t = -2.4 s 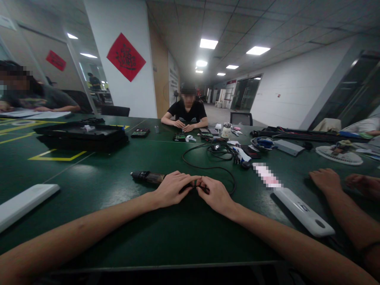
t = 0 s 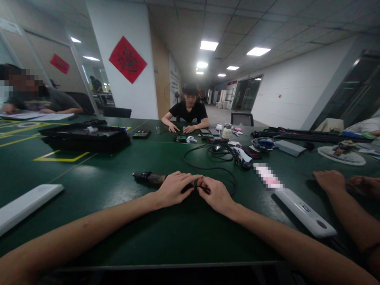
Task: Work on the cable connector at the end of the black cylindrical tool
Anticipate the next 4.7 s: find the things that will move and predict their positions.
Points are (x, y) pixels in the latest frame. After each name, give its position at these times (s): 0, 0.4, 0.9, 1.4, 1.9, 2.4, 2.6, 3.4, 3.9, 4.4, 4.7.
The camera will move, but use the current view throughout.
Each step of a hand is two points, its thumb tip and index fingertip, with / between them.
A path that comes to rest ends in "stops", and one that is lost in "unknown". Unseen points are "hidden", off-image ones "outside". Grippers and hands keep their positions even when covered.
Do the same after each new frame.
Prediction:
left hand: (192, 188)/(201, 175) (192, 189)/(202, 175) (193, 188)/(201, 175) (192, 189)/(202, 175) (193, 189)/(201, 174) (194, 188)/(201, 177) (193, 189)/(202, 176) (194, 188)/(201, 176) (192, 188)/(202, 177) (193, 189)/(201, 177) (195, 189)/(197, 187)

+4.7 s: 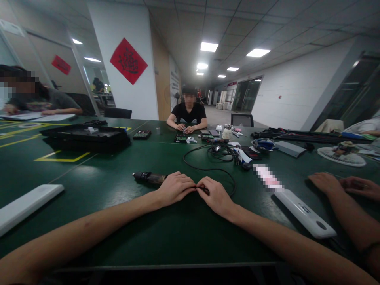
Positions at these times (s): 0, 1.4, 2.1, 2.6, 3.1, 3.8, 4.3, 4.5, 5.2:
black cylindrical electric screwdriver: (160, 180) (98, 160) (103, 163) (145, 173) (161, 181) (161, 178) (166, 175) (166, 174) (163, 179)
black cable with connector: (220, 169) (164, 170) (172, 172) (211, 164) (218, 165) (220, 162) (220, 163) stops
left hand: (195, 190)/(196, 188) (131, 153)/(125, 155) (139, 155)/(131, 160) (179, 176)/(174, 174) (190, 199)/(193, 193) (193, 186)/(196, 179) (195, 183)/(198, 180) (195, 183)/(198, 179) (194, 188)/(196, 184)
right hand: (199, 189)/(198, 188) (314, 172)/(316, 180) (322, 176)/(320, 183) (321, 176)/(320, 182) unknown

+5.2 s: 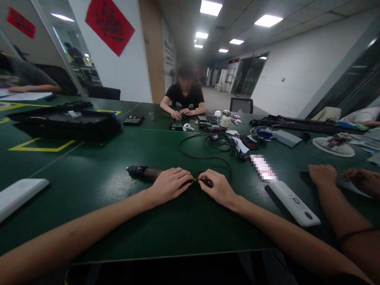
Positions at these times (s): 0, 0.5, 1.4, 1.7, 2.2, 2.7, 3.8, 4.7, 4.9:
right hand: (200, 182)/(199, 180) (199, 184)/(197, 181) (248, 134)/(249, 135) (244, 134)/(245, 134) (246, 132)/(247, 132) (205, 186)/(201, 180) (197, 178)/(195, 175) stops

